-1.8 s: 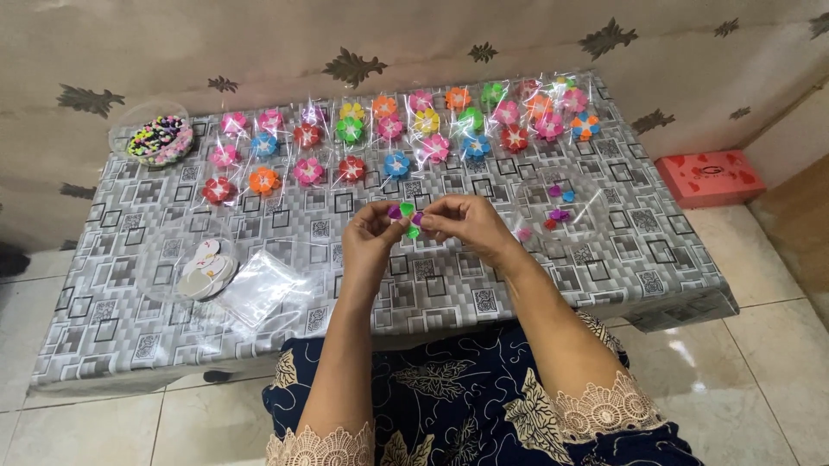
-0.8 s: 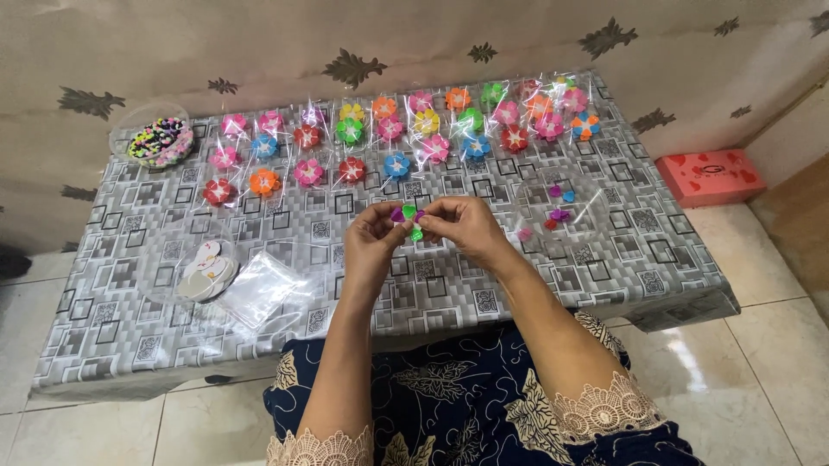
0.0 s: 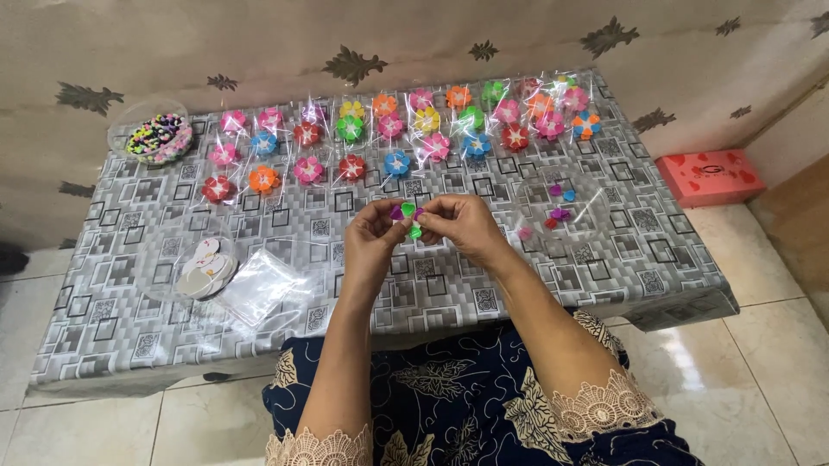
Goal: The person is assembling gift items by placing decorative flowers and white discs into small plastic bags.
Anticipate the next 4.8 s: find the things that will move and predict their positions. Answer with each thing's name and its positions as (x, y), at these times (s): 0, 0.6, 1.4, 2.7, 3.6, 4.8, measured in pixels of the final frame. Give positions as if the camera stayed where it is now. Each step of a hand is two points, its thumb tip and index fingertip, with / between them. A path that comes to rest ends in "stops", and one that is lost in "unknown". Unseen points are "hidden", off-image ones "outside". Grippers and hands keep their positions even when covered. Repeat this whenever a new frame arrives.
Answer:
white disc with green and purple petal clips: (408, 217) (409, 221) (394, 203) (406, 207) (410, 211) (414, 213)
left hand: (412, 221)/(404, 202) (416, 223)/(408, 202) (399, 207)/(380, 190) (415, 215)/(400, 191) (416, 226)/(399, 193) (372, 200)/(403, 196)
right hand: (415, 218)/(415, 216) (416, 220)/(416, 219) (408, 212)/(407, 206) (416, 212)/(414, 211) (421, 210)/(421, 201) (565, 210)/(564, 211)

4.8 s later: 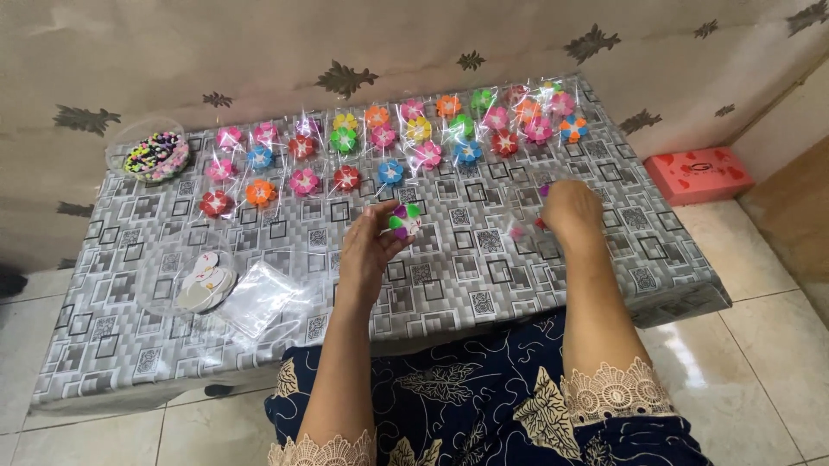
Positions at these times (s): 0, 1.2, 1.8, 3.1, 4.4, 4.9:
white disc with green and purple petal clips: (405, 221) (383, 215) (407, 233) (402, 227) (401, 230) (408, 239)
left hand: (364, 210)/(395, 204) (386, 231)/(368, 195) (401, 246)/(396, 205) (400, 219)/(399, 218) (400, 222)/(397, 223) (405, 227)/(404, 226)
right hand: (555, 213)/(554, 213) (540, 207)/(531, 208) (418, 225)/(416, 195) (406, 215)/(405, 213) (406, 219)/(408, 218) (406, 220)/(405, 211)

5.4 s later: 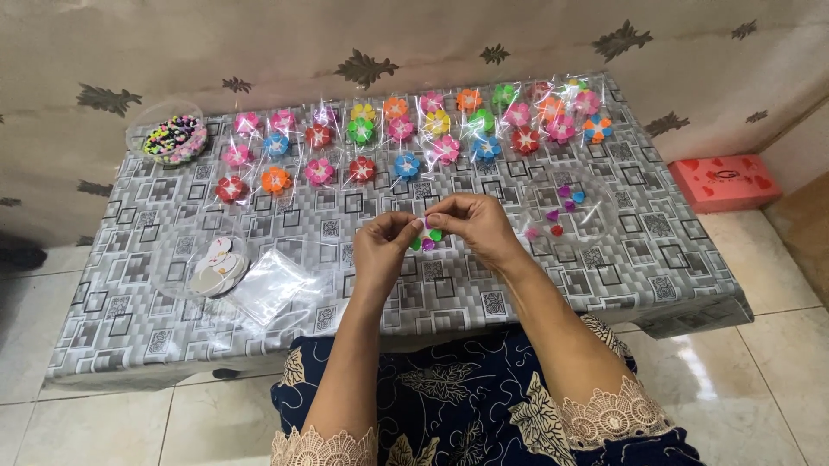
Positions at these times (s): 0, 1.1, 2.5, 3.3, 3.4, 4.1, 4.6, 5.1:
white disc with green and purple petal clips: (426, 236) (416, 219) (412, 209) (412, 209) (413, 209) (421, 216) (410, 214) (410, 213)
left hand: (423, 222)/(423, 222) (417, 218)/(388, 196) (413, 213)/(386, 193) (414, 215)/(389, 197) (415, 214)/(391, 198) (410, 220)/(401, 194) stops

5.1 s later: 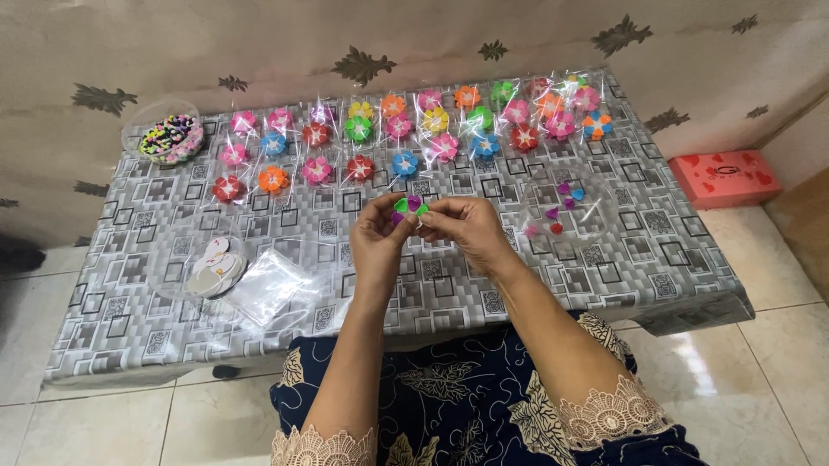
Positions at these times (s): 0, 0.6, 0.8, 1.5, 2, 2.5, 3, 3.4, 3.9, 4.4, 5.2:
white disc with green and purple petal clips: (409, 211) (430, 233) (429, 233) (420, 214) (416, 212) (423, 218) (419, 222) stops
left hand: (417, 217)/(402, 193) (432, 238)/(411, 200) (432, 240)/(415, 203) (422, 223)/(411, 197) (418, 222)/(411, 195) (425, 228)/(421, 203) (426, 229)/(418, 199) (419, 230)/(416, 202) (421, 230)/(418, 205) (418, 229)/(415, 205) (415, 226)/(413, 203)
right hand: (419, 215)/(418, 212) (420, 216)/(420, 212) (420, 220)/(420, 214) (429, 199)/(429, 188) (420, 213)/(421, 197) (423, 203)/(423, 197) (424, 205)/(422, 201) (542, 192)/(541, 189) (547, 212)/(547, 211) (567, 203)/(560, 209) (551, 223)/(544, 223)

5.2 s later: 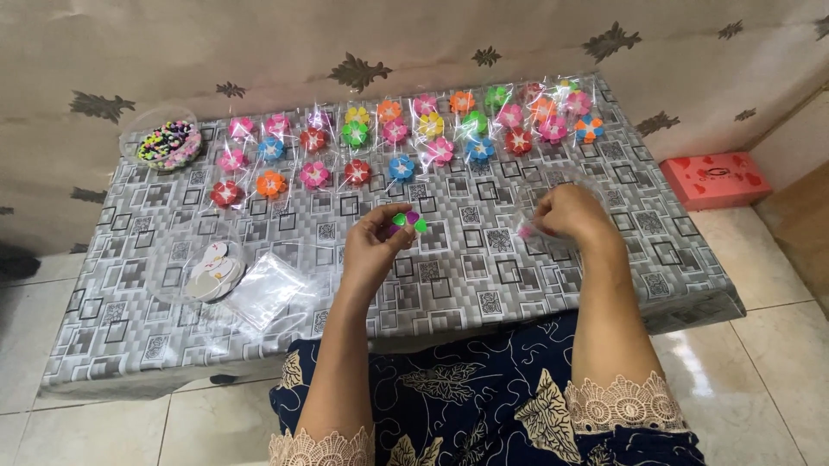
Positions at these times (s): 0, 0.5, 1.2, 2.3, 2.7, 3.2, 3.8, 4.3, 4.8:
left hand: (410, 231)/(407, 208) (406, 232)/(408, 207) (401, 238)/(405, 205) (402, 226)/(404, 204) (395, 212)/(406, 204) (373, 201)/(410, 207) (367, 200)/(411, 208) (369, 200)/(412, 206) (414, 227)/(402, 199)
right hand: (544, 227)/(538, 227) (537, 220)/(535, 218) (556, 203)/(554, 201) (582, 196)/(574, 197) (556, 192)/(560, 190) (581, 182)/(568, 181) (566, 194)/(563, 196) (561, 168)/(561, 170) (449, 215)/(445, 205)

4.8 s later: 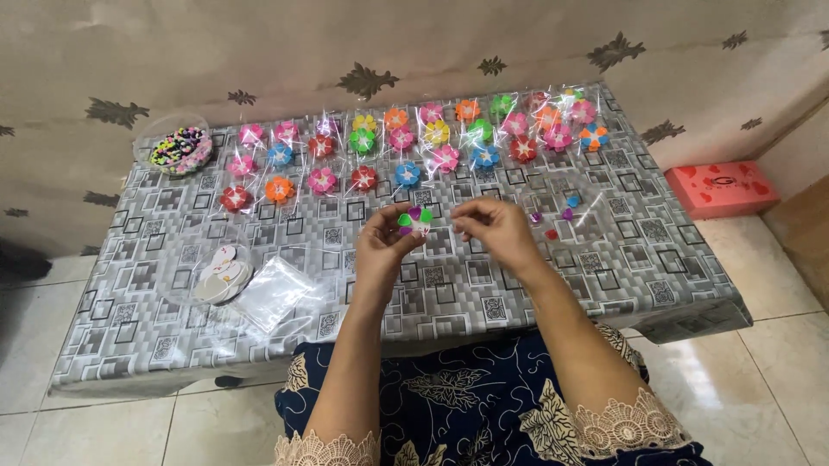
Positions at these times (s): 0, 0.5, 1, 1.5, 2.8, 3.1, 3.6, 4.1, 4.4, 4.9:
white disc with green and purple petal clips: (416, 223) (410, 222) (413, 223) (414, 224) (416, 225) (416, 226) (416, 227) (431, 231) (420, 240) (428, 218)
left hand: (422, 234)/(410, 206) (420, 232)/(405, 207) (420, 233)/(408, 208) (421, 234)/(409, 210) (423, 234)/(411, 212) (424, 235)/(411, 212) (423, 236)/(412, 212) (427, 237)/(421, 215) (428, 244)/(424, 218) (413, 228)/(404, 204)
right hand: (457, 223)/(453, 213) (439, 226)/(440, 201) (434, 229)/(436, 213) (435, 229)/(438, 217) (434, 222)/(434, 205) (431, 229)/(432, 208) (432, 229)/(438, 214) (438, 227)/(441, 211) (426, 240)/(425, 225) (438, 215)/(443, 199)

